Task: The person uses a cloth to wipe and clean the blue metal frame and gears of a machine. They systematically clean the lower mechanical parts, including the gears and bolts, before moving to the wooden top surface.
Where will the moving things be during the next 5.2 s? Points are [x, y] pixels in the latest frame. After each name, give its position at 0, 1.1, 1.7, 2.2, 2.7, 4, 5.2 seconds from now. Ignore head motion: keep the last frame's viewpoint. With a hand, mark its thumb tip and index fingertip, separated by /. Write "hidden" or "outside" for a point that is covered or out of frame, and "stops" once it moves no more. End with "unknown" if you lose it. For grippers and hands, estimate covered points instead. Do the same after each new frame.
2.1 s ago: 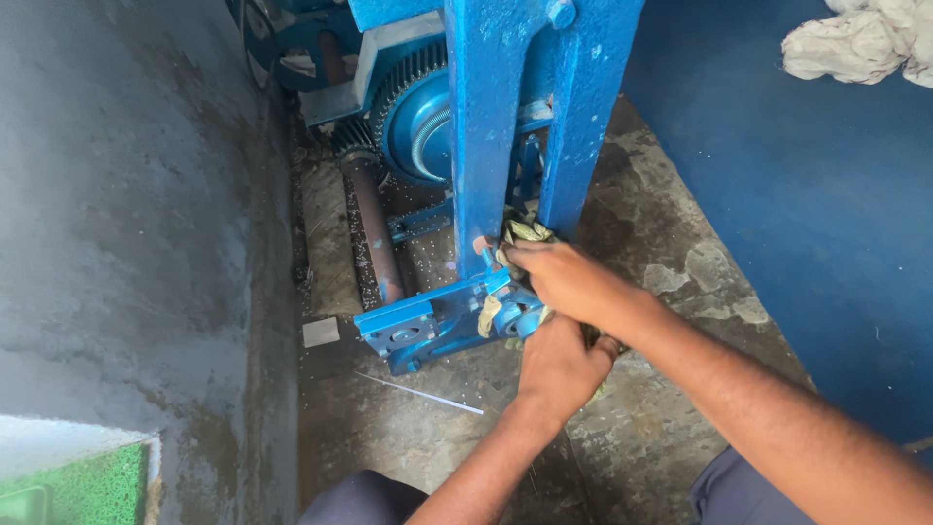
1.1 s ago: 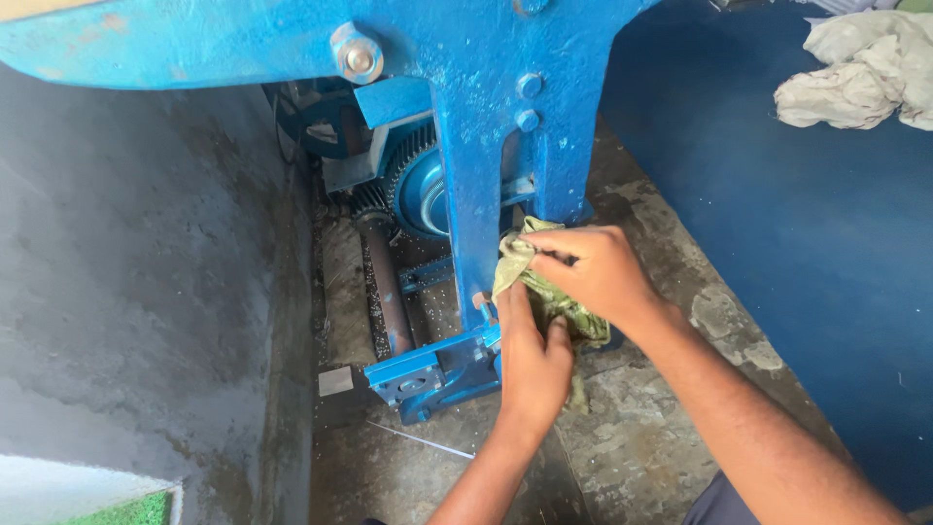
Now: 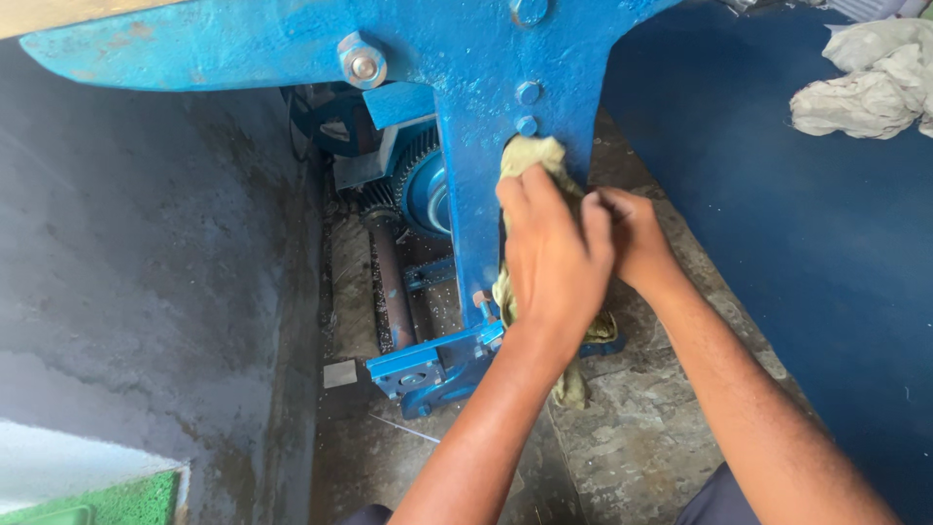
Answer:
yellow-green cleaning cloth: [542, 204] [554, 297] [561, 325] [607, 358] [615, 330] [637, 452] [412, 347]
left hand: [589, 199]/[549, 179] [553, 317]/[546, 286] [578, 355]/[591, 328] [615, 398]/[608, 348] [619, 367]/[618, 324] [644, 446]/[634, 407] [438, 302]/[384, 267]
right hand: [585, 207]/[583, 216] [580, 191]/[581, 195] [579, 192]/[579, 196] [577, 192]/[574, 191] [574, 193]/[570, 193] [567, 198]/[567, 201] [589, 179]/[587, 185]

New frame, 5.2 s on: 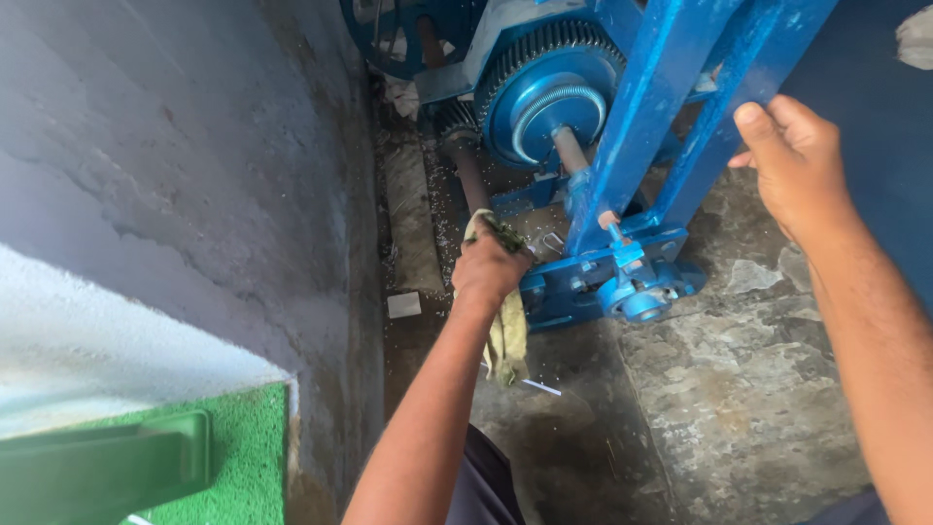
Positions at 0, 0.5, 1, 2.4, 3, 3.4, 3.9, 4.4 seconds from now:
yellow-green cleaning cloth: [503, 299] [496, 294] [497, 286] [488, 242] [492, 275] [502, 296] [437, 303] [491, 337]
left hand: [532, 252]/[471, 215] [513, 251]/[460, 232] [502, 221]/[452, 215] [474, 169]/[458, 178] [473, 237]/[495, 251] [481, 266]/[493, 275] [391, 279]/[390, 278] [472, 316]/[476, 306]
right hand: [741, 108]/[729, 117] [742, 116]/[725, 112] [731, 124]/[745, 119] [713, 137]/[719, 132] [703, 137]/[708, 136] [695, 146]/[695, 129] [729, 129]/[729, 123] [689, 119]/[685, 96]

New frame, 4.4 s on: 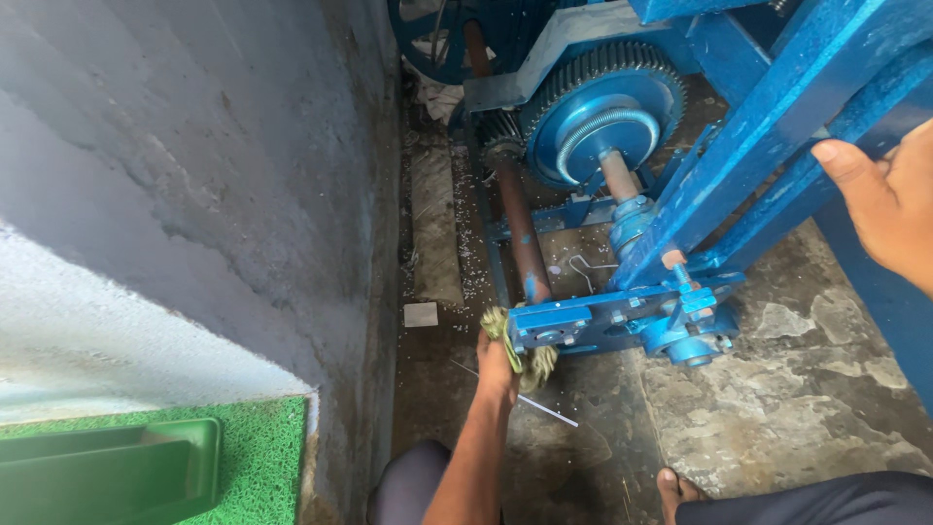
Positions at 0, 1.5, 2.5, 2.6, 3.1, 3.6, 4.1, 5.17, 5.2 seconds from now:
yellow-green cleaning cloth: [520, 347] [795, 341] [640, 175] [625, 187] [608, 203] [605, 178] [600, 194] [656, 166] [658, 169]
left hand: [504, 322]/[507, 313] [795, 336]/[766, 297] [650, 268]/[637, 270] [648, 267]/[635, 268] [645, 263]/[632, 265] [644, 264]/[632, 266] [640, 265]/[629, 267] [667, 259]/[655, 261] [666, 260]/[655, 263]
right hand: [822, 144]/[815, 120] [834, 341]/[820, 296] [691, 186]/[683, 172] [669, 193]/[660, 181] [631, 199]/[624, 192] [609, 151]/[594, 163] [615, 179]/[599, 195] [865, 116]/[816, 116] [887, 108]/[833, 105]

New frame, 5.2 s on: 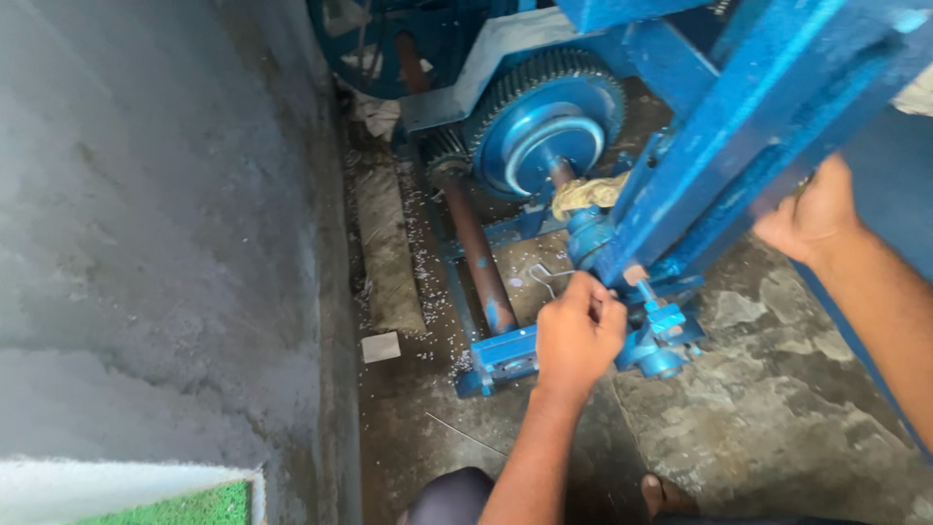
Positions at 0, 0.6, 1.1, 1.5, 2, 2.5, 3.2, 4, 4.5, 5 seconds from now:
yellow-green cleaning cloth: [590, 194] [724, 223] [720, 209] [714, 207] [695, 210] [763, 163] outside outside outside outside
left hand: [612, 297]/[601, 301] [637, 304]/[624, 306] [675, 283]/[655, 303] [691, 253]/[671, 289] [676, 242]/[657, 272] [653, 244]/[635, 274] [737, 166]/[725, 196] unknown
right hand: [800, 120]/[748, 118] [803, 134]/[728, 150] [771, 158]/[713, 177] [780, 155]/[725, 169] [758, 170]/[716, 175] [849, 81]/[802, 84] outside outside outside outside

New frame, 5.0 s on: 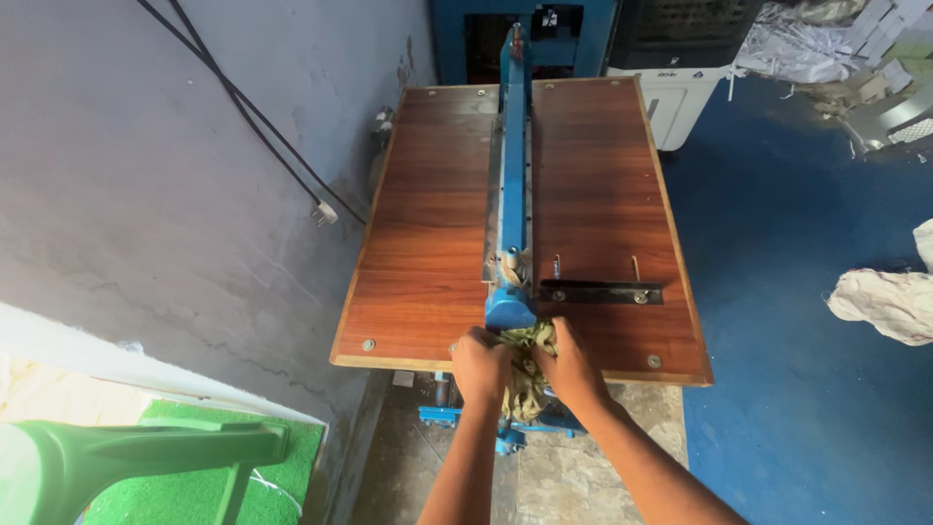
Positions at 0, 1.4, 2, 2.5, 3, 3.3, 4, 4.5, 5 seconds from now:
yellow-green cleaning cloth: [525, 365] [558, 326] [563, 306] [583, 302] [594, 304] [591, 309] [646, 312] [667, 274] [653, 246]
left hand: [498, 349]/[493, 342] [560, 344]/[540, 324] [569, 323]/[553, 302] [597, 312]/[580, 290] [599, 317]/[588, 290] [596, 321]/[583, 299] [651, 318]/[633, 305] [676, 284]/[653, 273] [652, 242]/[636, 241]
right hand: [536, 348]/[549, 319] [571, 340]/[576, 296] [575, 318]/[574, 282] [620, 310]/[603, 283] [626, 318]/[626, 283] [616, 312]/[615, 297] [658, 328]/[665, 293] [694, 261]/[679, 231] [743, 276]/[717, 243]

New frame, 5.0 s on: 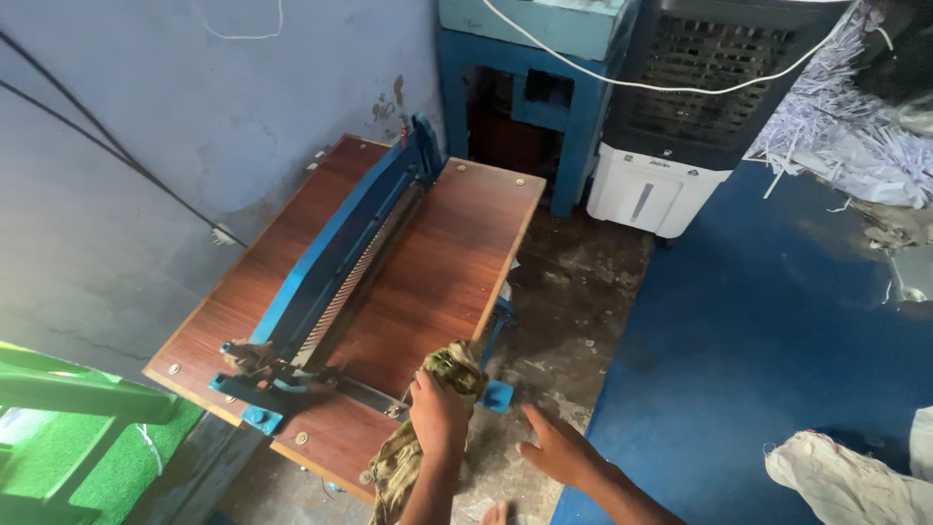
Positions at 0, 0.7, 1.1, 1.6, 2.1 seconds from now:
yellow-green cleaning cloth: [445, 386] [465, 318] [474, 266] [471, 230] [471, 209]
left hand: [443, 383]/[432, 376] [457, 322]/[444, 316] [472, 273]/[461, 275] [474, 240]/[463, 247] [476, 218]/[466, 227]
right hand: [521, 447]/[522, 402] [508, 375]/[503, 323] [495, 315]/[486, 247] [492, 251]/[466, 208] [498, 221]/[470, 192]

